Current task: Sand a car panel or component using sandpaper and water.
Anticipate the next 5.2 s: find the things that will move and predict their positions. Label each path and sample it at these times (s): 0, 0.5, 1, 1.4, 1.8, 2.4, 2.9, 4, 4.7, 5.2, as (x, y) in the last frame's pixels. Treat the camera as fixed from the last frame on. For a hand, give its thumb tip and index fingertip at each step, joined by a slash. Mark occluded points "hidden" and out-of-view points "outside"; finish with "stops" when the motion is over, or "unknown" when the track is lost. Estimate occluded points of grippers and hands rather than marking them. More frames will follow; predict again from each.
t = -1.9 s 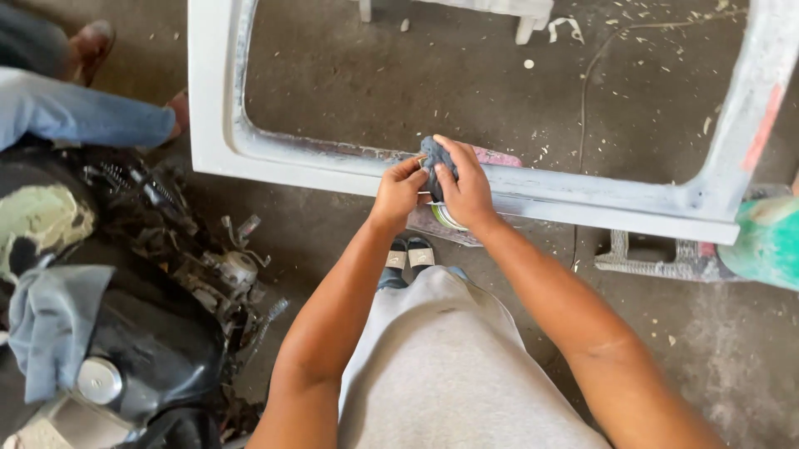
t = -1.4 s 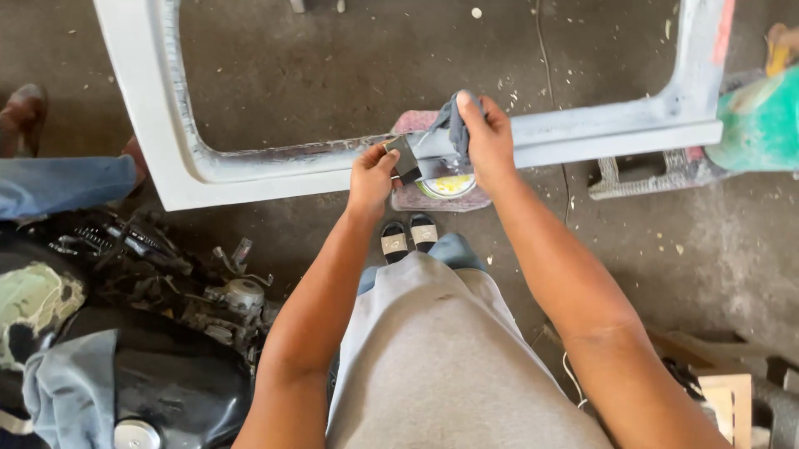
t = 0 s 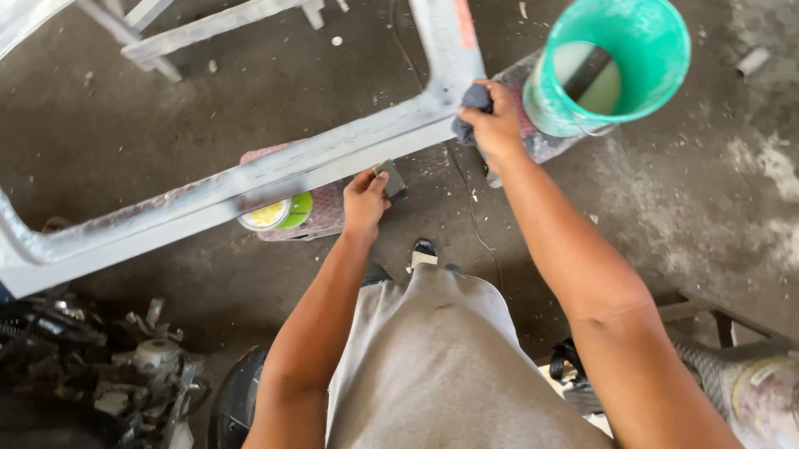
grey rag with yellow patch: (472, 112) (601, 107) (692, 27) outside outside outside (568, 29) outside outside outside
small dark sandpaper block: (390, 180) (538, 135) (560, 114) (607, 92) (616, 84) (607, 80) (548, 92) (623, 57) stops
left hand: (384, 174)/(386, 168) (540, 121)/(544, 120) (563, 105)/(563, 110) (607, 84)/(606, 83) (609, 86)/(607, 86) (577, 106)/(561, 98) (551, 104)/(534, 99) (566, 61)/(587, 56) (616, 38)/(605, 48) (622, 38)/(609, 44)
right hand: (461, 112)/(473, 86) (605, 106)/(596, 98) (687, 54)/(678, 43) (635, 93)/(630, 83) (626, 88)/(615, 80) (605, 85)/(603, 79) (537, 101)/(537, 93) (629, 55)/(615, 52) stops

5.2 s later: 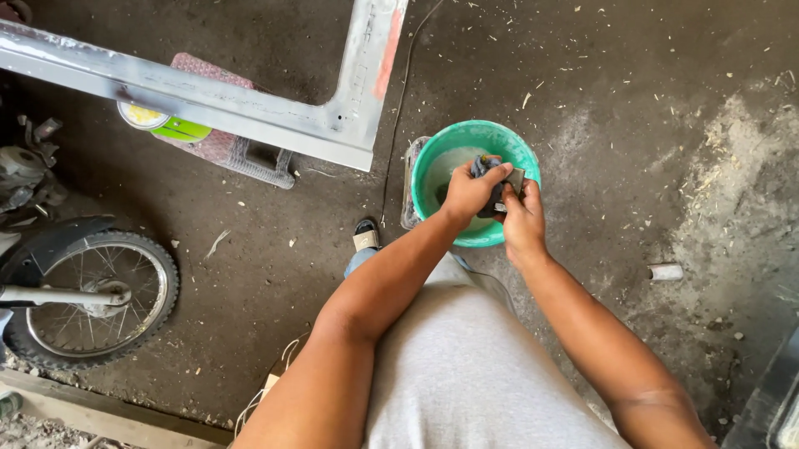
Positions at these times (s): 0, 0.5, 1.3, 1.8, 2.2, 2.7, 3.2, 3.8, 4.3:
grey rag with yellow patch: (486, 175) (480, 166) (500, 145) (421, 12) outside outside outside outside outside
small dark sandpaper block: (511, 186) (509, 195) (494, 204) (437, 159) (412, 134) (420, 123) (424, 61) (409, 28) (400, 35)
left hand: (506, 166)/(501, 165) (498, 176)/(494, 170) (502, 172)/(488, 168) (430, 98)/(417, 93) (427, 37)/(430, 1) (411, 82)/(422, 74) (367, 112)/(383, 103) (376, 48)/(361, 35) (372, 43)/(361, 28)
right hand: (509, 186)/(507, 178) (514, 189)/(511, 183) (492, 191)/(483, 188) (438, 158)/(438, 152) (409, 134)/(412, 132) (422, 120)/(424, 118) (420, 61)/(431, 52) (404, 38)/(412, 24) (396, 44)/(402, 30)

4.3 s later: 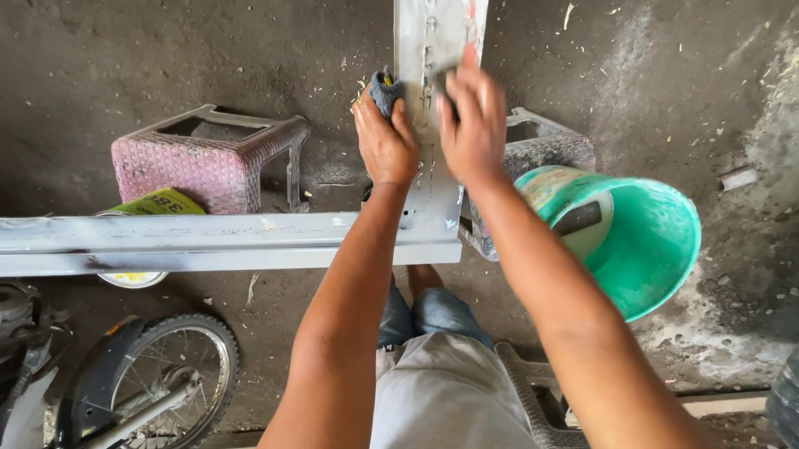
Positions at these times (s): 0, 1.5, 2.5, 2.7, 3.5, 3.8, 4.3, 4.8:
small dark sandpaper block: (446, 85) (447, 173) (460, 53) (445, 181) (449, 80) (443, 184) (449, 139) outside
right hand: (440, 100)/(449, 79) (445, 192)/(445, 175) (451, 75)/(458, 54) (443, 192)/(443, 175) (441, 98)/(448, 80) (438, 201)/(442, 184) (449, 160)/(448, 141) (451, 23)/outside

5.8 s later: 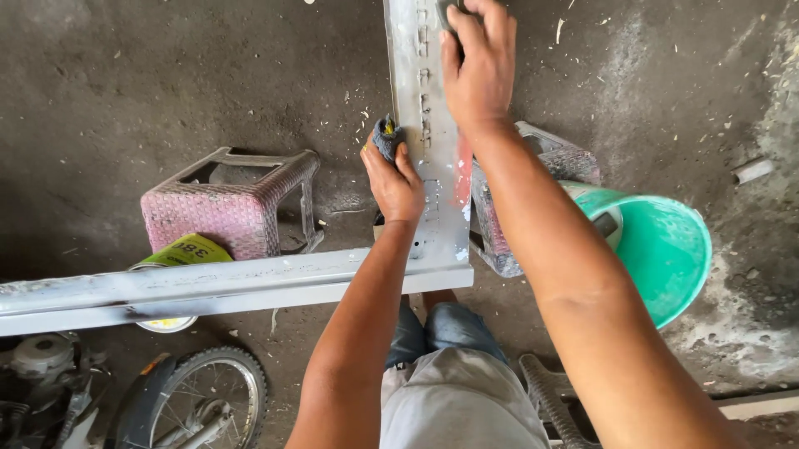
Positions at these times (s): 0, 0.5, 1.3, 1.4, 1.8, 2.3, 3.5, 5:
grey rag with yellow patch: (388, 138) (386, 137) (385, 140) (385, 140) (386, 137) (452, 80) (398, 265) (403, 260)
small dark sandpaper block: (451, 14) (455, 14) (443, 146) (443, 175) (451, 130) (454, 232) (431, 204) (452, 197)
left hand: (400, 146)/(379, 128) (399, 144)/(375, 126) (398, 145)/(372, 129) (398, 146)/(372, 129) (401, 144)/(375, 126) (455, 99)/(462, 73) (407, 282)/(414, 266) (410, 284)/(416, 267)
right hand: (445, 33)/(451, 11) (445, 35)/(457, 12) (440, 166)/(441, 147) (439, 188)/(439, 171) (445, 148)/(447, 130) (450, 249)/(450, 235) (429, 222)/(425, 206) (457, 219)/(447, 204)

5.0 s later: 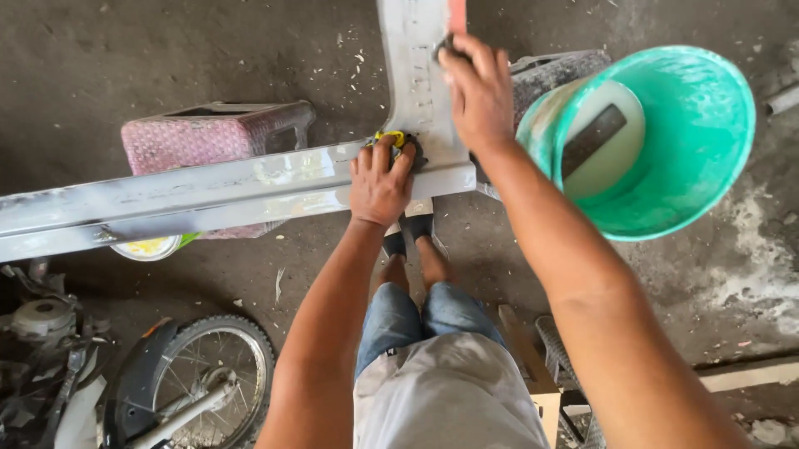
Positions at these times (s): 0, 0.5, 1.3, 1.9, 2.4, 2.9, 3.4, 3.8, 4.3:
grey rag with yellow patch: (399, 147) (400, 154) (329, 174) (332, 175) (333, 173) (332, 174) (331, 175) (282, 185) (468, 169)
small dark sandpaper block: (448, 51) (445, 84) (421, 159) (437, 163) (426, 177) (384, 178) (381, 178) (438, 170) (504, 147)
left hand: (408, 178)/(413, 152) (408, 180)/(411, 149) (344, 190)/(333, 165) (346, 193)/(335, 166) (346, 193)/(337, 165) (347, 193)/(336, 167) (346, 194)/(335, 166) (299, 196)/(286, 181) (469, 185)/(469, 161)
right hand: (455, 83)/(443, 59) (457, 105)/(443, 91) (435, 171)/(415, 169) (448, 175)/(429, 173) (455, 178)/(424, 177) (398, 185)/(378, 177) (402, 188)/(383, 181) (452, 177)/(437, 167) (505, 149)/(506, 133)

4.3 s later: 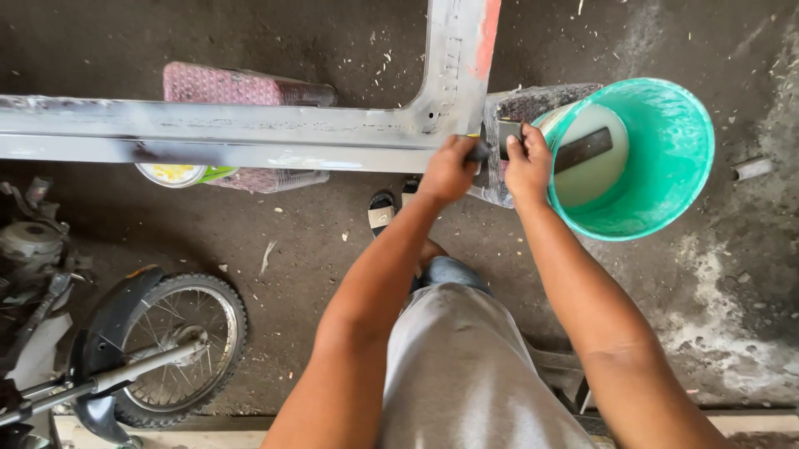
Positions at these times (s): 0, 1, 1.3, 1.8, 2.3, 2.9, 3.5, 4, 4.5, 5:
grey rag with yellow patch: (474, 150) (442, 138) (462, 138) (607, 144) (657, 165) (684, 203) (656, 187) (662, 201) (647, 195) (646, 193)
small dark sandpaper block: (509, 136) (470, 157) (498, 163) (698, 188) (668, 192) (689, 204) (681, 208) (679, 232) (675, 234) (652, 223)
left hand: (473, 165)/(476, 142) (436, 152)/(453, 118) (455, 150)/(464, 125) (559, 139)/(545, 135) (650, 176)/(666, 158) (684, 208)/(729, 181) (630, 213)/(623, 194) (660, 205)/(647, 202) (631, 199)/(628, 196) (636, 198)/(636, 195)
right hand: (510, 137)/(513, 124) (476, 156)/(471, 143) (505, 167)/(504, 152) (700, 192)/(710, 177) (672, 192)/(672, 180) (685, 216)/(679, 198) (671, 214)/(669, 197) (670, 238)/(664, 218) (665, 242)/(662, 222) (652, 229)/(645, 213)

